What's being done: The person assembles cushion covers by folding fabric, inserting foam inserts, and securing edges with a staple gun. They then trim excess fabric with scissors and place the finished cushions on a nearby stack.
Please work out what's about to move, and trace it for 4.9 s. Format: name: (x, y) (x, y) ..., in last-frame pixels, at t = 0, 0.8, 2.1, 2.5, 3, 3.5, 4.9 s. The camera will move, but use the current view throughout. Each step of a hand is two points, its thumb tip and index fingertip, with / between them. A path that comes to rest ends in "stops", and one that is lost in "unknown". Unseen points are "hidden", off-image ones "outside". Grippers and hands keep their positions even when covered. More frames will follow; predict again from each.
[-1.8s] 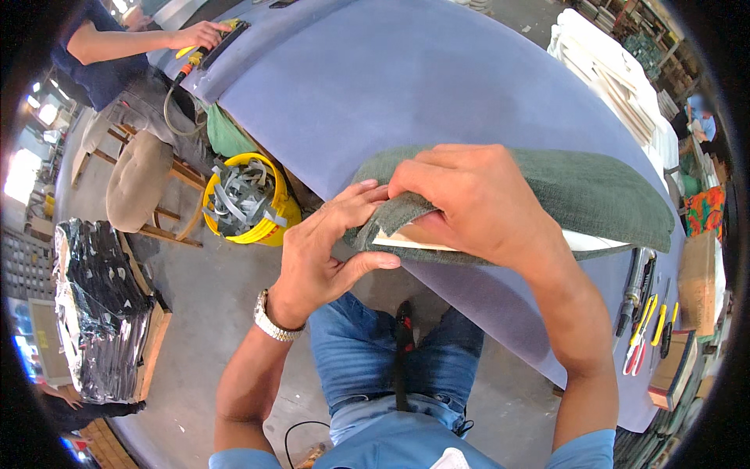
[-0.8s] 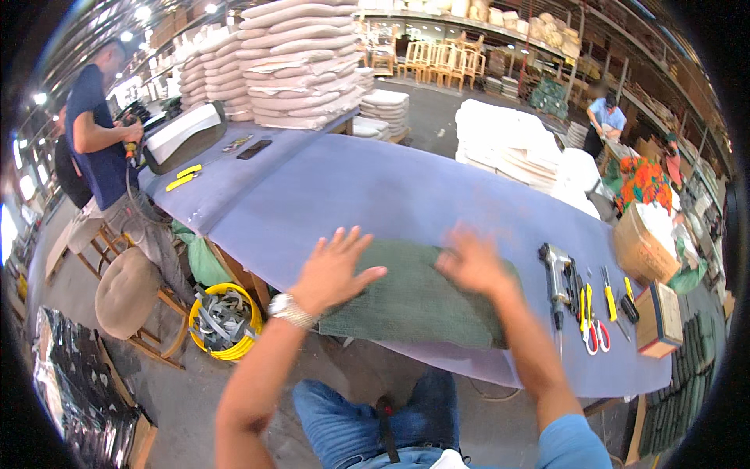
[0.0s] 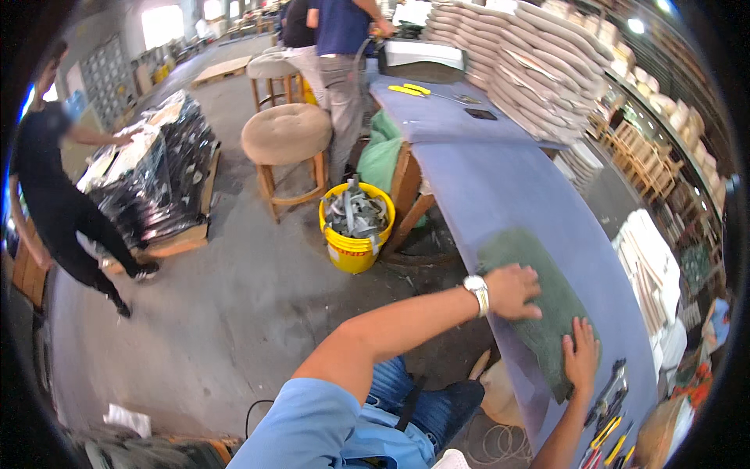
dark green cushion: (539, 311) (525, 328) (461, 309) (269, 293) (177, 420) hidden hidden
left hand: (536, 314)/(534, 285) (517, 268)/(518, 237) (385, 268)/(369, 296) (212, 331)/(235, 351) outside unknown
right hand: (567, 339)/(578, 320) (582, 355)/(597, 346) (491, 289)/(492, 293) (302, 206)/(323, 210) (111, 354)/(118, 346) unknown

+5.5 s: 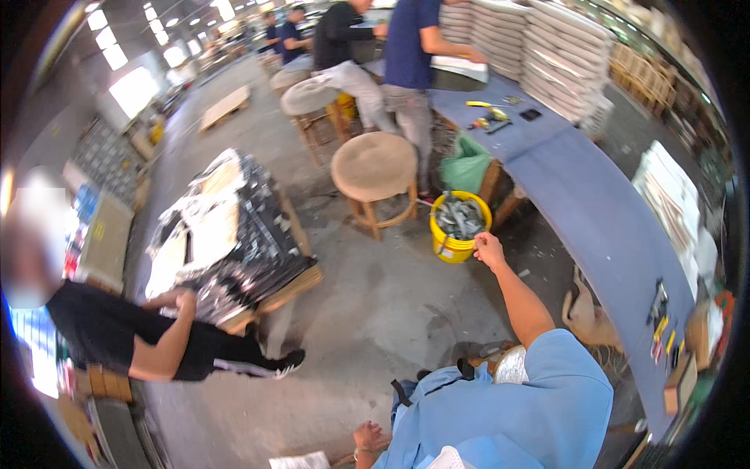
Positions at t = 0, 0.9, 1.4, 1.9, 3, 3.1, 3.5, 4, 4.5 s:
light grey cushion: hidden (558, 5) hidden hidden (587, 16) (590, 16) (636, 148) (638, 182) (669, 197)
left hand: (374, 422)/(375, 420) (380, 281)/(382, 283) (550, 82)/(582, 81) (574, 60)/(587, 57) (534, 142)/(530, 140) (536, 133)/(532, 131) (584, 151)/(587, 167) (654, 118)/(654, 132) (668, 168)/(669, 189)
right hand: (473, 240)/(472, 247) (463, 361)/(464, 358) (552, 250)/(551, 250) (599, 178)/(598, 179) (616, 33)/(615, 22) (622, 33)/(622, 22) (685, 181)/(689, 186) (623, 252)/(611, 252) (674, 218)/(663, 210)

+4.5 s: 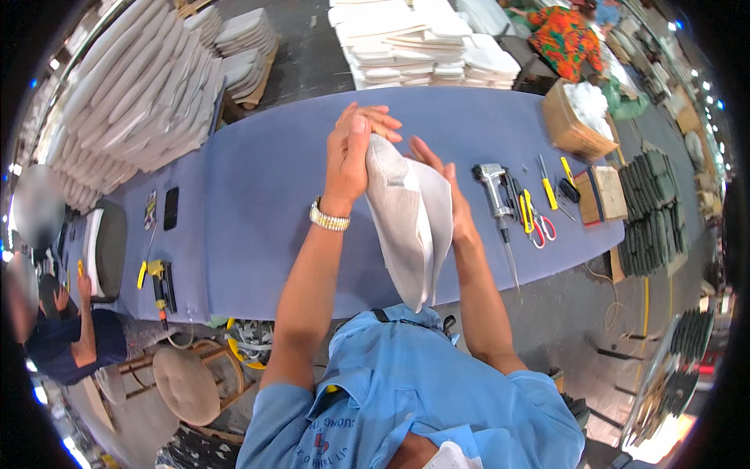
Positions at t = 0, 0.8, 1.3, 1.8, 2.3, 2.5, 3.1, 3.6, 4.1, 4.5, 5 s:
light grey cushion: (408, 223) (313, 265) (413, 212) (421, 193) (442, 179) (429, 170) (418, 170) (426, 158) (426, 164) (442, 179) (450, 172)
left hand: (360, 117)/(396, 137) (338, 216)/(369, 195) (411, 135)/(410, 133) (430, 138)/(418, 120) (416, 125)/(428, 134) (404, 126)/(410, 129) (407, 133)/(414, 141) (411, 120)/(422, 119) (417, 122)/(426, 117) (444, 132)/(445, 124) (449, 147)/(447, 124)
right hand: (450, 160)/(414, 146) (359, 209)/(362, 165) (419, 142)/(435, 127) (422, 129)/(421, 119) (430, 120)/(429, 122) (416, 119)/(411, 121) (425, 125)/(417, 138) (435, 123)/(430, 136) (437, 127)/(430, 143) (454, 141)/(452, 149) (500, 210)/(511, 194)

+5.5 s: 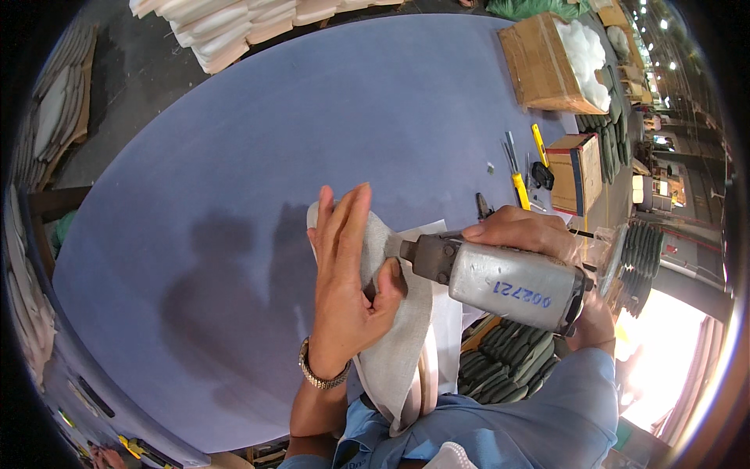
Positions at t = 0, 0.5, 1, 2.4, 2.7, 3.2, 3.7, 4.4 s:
light grey cushion: (393, 317) (390, 318) (377, 314) (361, 297) (321, 305) (300, 392) (352, 426) outside
silver pneumatic staple gun: (498, 279) (472, 279) (455, 259) (448, 270) stops
left hand: (381, 269)/(366, 192) (383, 275)/(365, 191) (357, 191)/(383, 188) (341, 150)/(325, 143) (272, 178)/(257, 154) (204, 442)/(203, 419) (267, 408)/(273, 388) outside
right hand: (507, 334)/(464, 236) (486, 301)/(426, 251) (462, 271)/(396, 241) (409, 273)/(428, 236) (375, 332)/(373, 312) (388, 343)/(374, 345) (494, 465)/(540, 438) outside

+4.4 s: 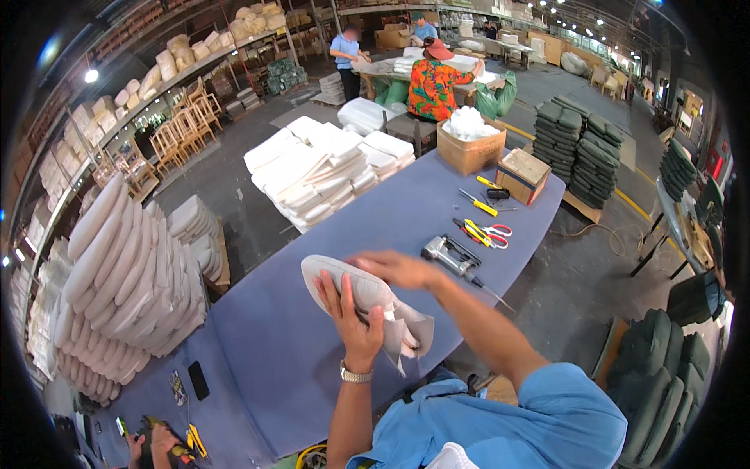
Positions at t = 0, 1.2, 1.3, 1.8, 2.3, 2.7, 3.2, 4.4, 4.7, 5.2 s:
light grey cushion: (369, 307) (383, 300) (380, 301) (387, 303) (393, 300) (385, 291) (375, 276) (375, 260) (368, 259) (360, 263)
left hand: (379, 306)/(339, 276) (365, 300)/(364, 299) (367, 305)/(366, 304) (354, 269)/(339, 271) (344, 262)/(340, 260) (354, 257)/(349, 245) (350, 236)/(363, 243) (361, 248)/(364, 244) (359, 251)/(363, 249) (349, 261)/(353, 259)
right hand: (359, 265)/(350, 261) (387, 287)/(388, 297) (384, 294)/(384, 291) (356, 259)/(346, 241) (362, 254)/(356, 240) (361, 249)/(360, 249) (365, 253)/(365, 249) (368, 245)/(365, 240) (365, 257)/(360, 251) (348, 242)/(343, 247)

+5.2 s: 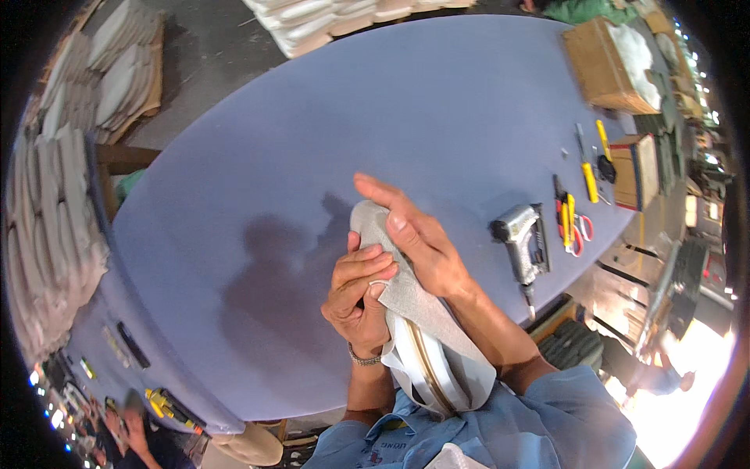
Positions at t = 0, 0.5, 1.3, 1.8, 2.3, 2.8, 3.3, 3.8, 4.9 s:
light grey cushion: (416, 314) (386, 328) (394, 305) (400, 302) (401, 302) (400, 296) (390, 308) (421, 317) outside
silver pneumatic staple gun: (521, 242) (521, 242) (518, 230) (534, 232) (495, 277) (478, 271) (465, 256) (453, 265) (514, 268)
left hand: (383, 278)/(391, 265) (337, 187)/(378, 182) (371, 246)/(382, 219) (401, 263)/(390, 199) (403, 270)/(390, 197) (401, 272)/(391, 192) (386, 247)/(390, 186) (365, 182)/(386, 195) (573, 464)/(535, 455)
right hand: (392, 217)/(363, 187) (343, 268)/(347, 207) (508, 250)/(528, 214) (526, 249)/(532, 204) (486, 306)/(441, 234) (474, 301)/(418, 221) (467, 302)/(407, 212) (442, 290)/(396, 228) (475, 280)/(471, 232)

